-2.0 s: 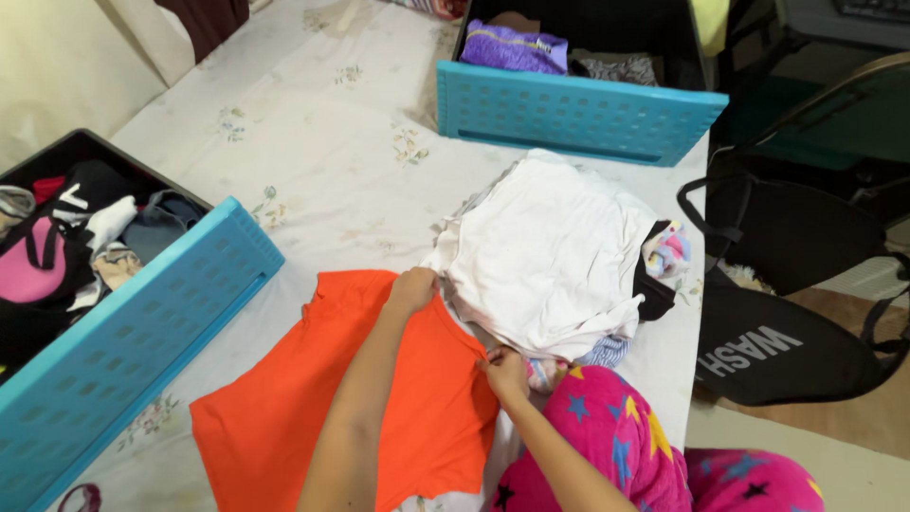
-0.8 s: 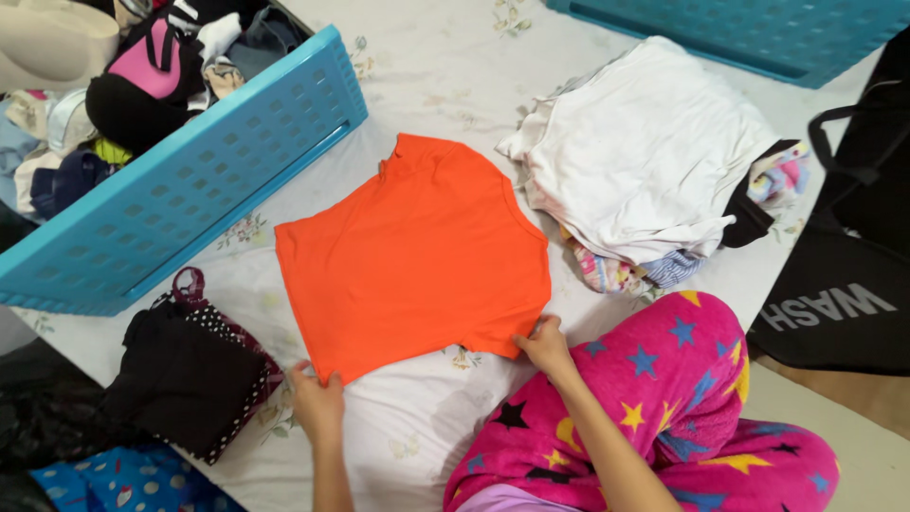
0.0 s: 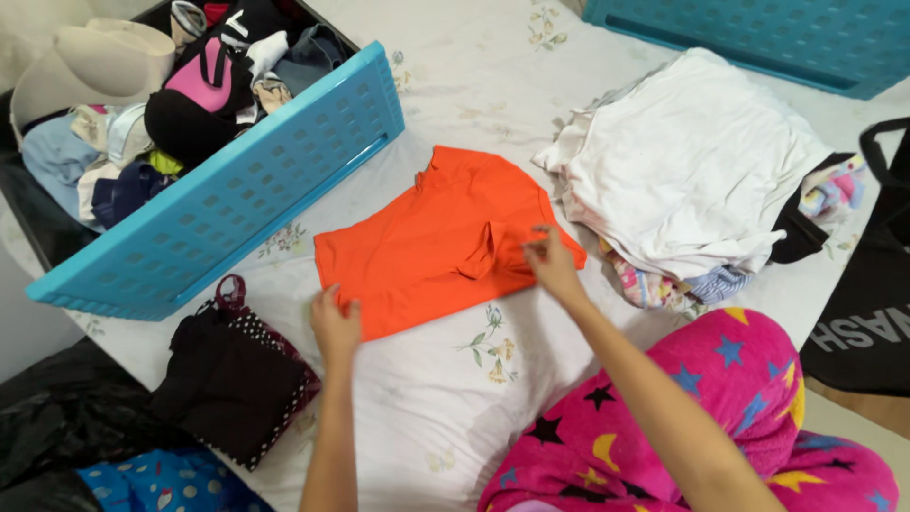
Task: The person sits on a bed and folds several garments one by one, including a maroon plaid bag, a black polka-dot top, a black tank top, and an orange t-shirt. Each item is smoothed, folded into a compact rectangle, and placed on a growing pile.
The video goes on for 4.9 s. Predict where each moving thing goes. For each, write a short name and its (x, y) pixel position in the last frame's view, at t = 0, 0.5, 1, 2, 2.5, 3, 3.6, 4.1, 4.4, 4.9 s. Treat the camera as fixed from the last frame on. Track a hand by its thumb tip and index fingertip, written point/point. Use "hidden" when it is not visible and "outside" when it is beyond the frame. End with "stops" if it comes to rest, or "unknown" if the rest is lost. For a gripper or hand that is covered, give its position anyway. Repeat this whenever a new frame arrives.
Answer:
orange t-shirt: (441, 249) (440, 245) (448, 254) (451, 269) (449, 287) (453, 278) (455, 289) (452, 300) (453, 294) (469, 303)
left hand: (358, 296)/(342, 282) (376, 317)/(339, 296) (355, 337)/(339, 338) (492, 317)/(489, 286) (339, 270)/(330, 261) (333, 266)/(332, 254) (333, 311)/(333, 305) (367, 329)/(366, 316) (360, 338)/(366, 326) (365, 310)/(354, 306)
right hand: (529, 251)/(533, 232) (564, 272)/(576, 248) (576, 263)/(584, 263) (530, 296)/(521, 271) (506, 205)/(504, 183) (478, 185)/(486, 175) (551, 245)/(549, 245) (508, 283)/(505, 261) (534, 285)/(524, 288) (543, 214)/(551, 223)

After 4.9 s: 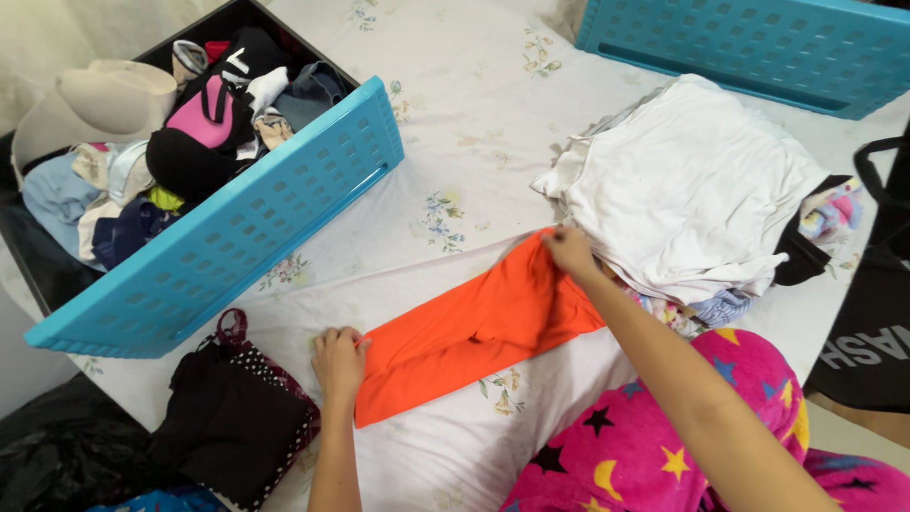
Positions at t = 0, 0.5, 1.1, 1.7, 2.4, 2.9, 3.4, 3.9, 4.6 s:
orange t-shirt: (472, 330) (465, 316) (471, 319) (473, 322) (475, 319) (476, 318) (470, 314) (474, 318) (456, 295)
left hand: (366, 339)/(356, 336) (416, 338)/(399, 302) (384, 346)/(383, 340) (386, 369)/(383, 359) (362, 347)/(342, 351) (373, 306)/(368, 301) (419, 351)/(411, 321) (364, 322)/(370, 312) (416, 287)/(420, 276)
right hand: (545, 237)/(553, 246) (504, 310)/(494, 270) (503, 323)/(503, 310) (526, 341)/(525, 330) (514, 322)/(509, 282) (529, 322)/(526, 285) (550, 283)/(557, 260) (545, 269)/(539, 256) (525, 248)/(520, 240)

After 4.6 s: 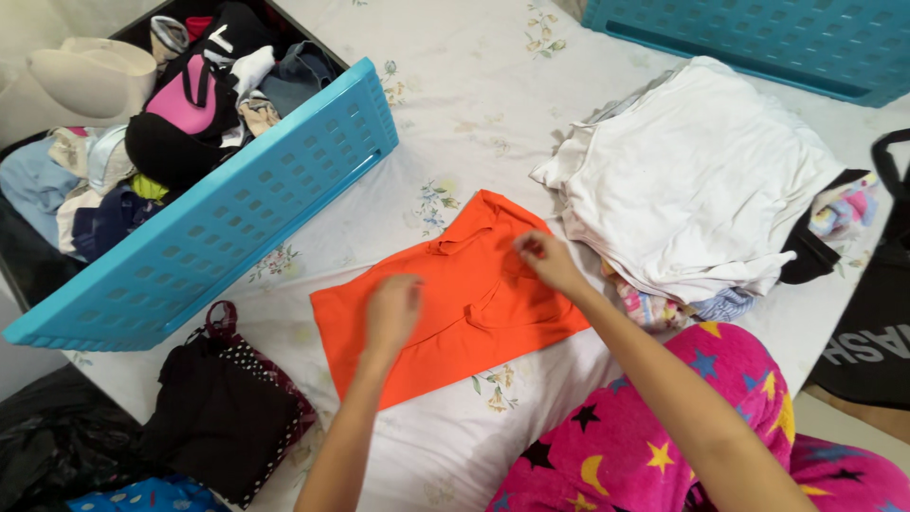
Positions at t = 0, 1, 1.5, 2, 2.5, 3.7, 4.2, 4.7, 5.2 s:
orange t-shirt: (452, 302) (442, 310) (438, 323) (443, 311) (440, 308) (446, 319) (457, 321) (449, 331) (464, 330)
left hand: (411, 294)/(415, 283) (489, 338)/(476, 323) (473, 305)/(470, 296) (482, 324)/(472, 288) (431, 360)/(427, 326) (345, 308)/(335, 299) (351, 306)/(344, 300) (345, 377)/(349, 366) (397, 364)/(375, 330)
right hand: (523, 252)/(517, 244) (546, 309)/(546, 295) (540, 285)/(536, 273) (585, 299)/(582, 286) (591, 302)/(569, 274) (496, 226)/(490, 207) (493, 218)/(498, 216) (561, 300)/(548, 299) (523, 331)/(513, 308)

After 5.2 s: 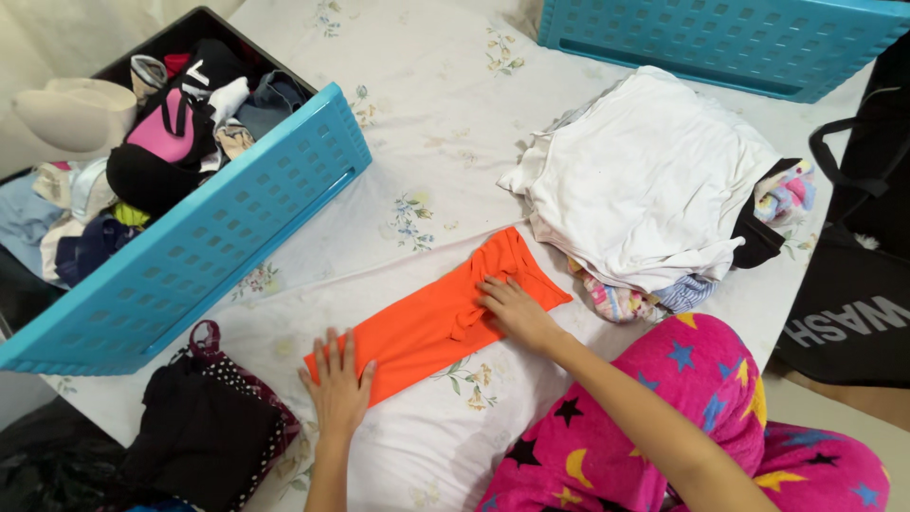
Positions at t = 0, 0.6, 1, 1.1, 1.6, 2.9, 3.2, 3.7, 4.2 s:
orange t-shirt: (434, 323) (436, 326) (411, 346) (412, 342) (457, 310) (496, 301) (513, 325) (418, 326) (324, 313)
left hand: (370, 360)/(347, 328) (344, 363)/(317, 368) (304, 366)/(295, 350) (309, 346)/(298, 328) (515, 282)/(491, 252) (523, 312)/(512, 283) (435, 305)/(421, 303) (365, 319)/(385, 296) (286, 300)/(304, 287)
right hand: (491, 321)/(480, 299) (482, 328)/(473, 293) (480, 326)/(468, 293) (480, 323)/(469, 290) (520, 272)/(506, 267) (520, 286)/(502, 273) (513, 330)/(504, 303) (502, 306)/(456, 312) (400, 341)/(398, 332)

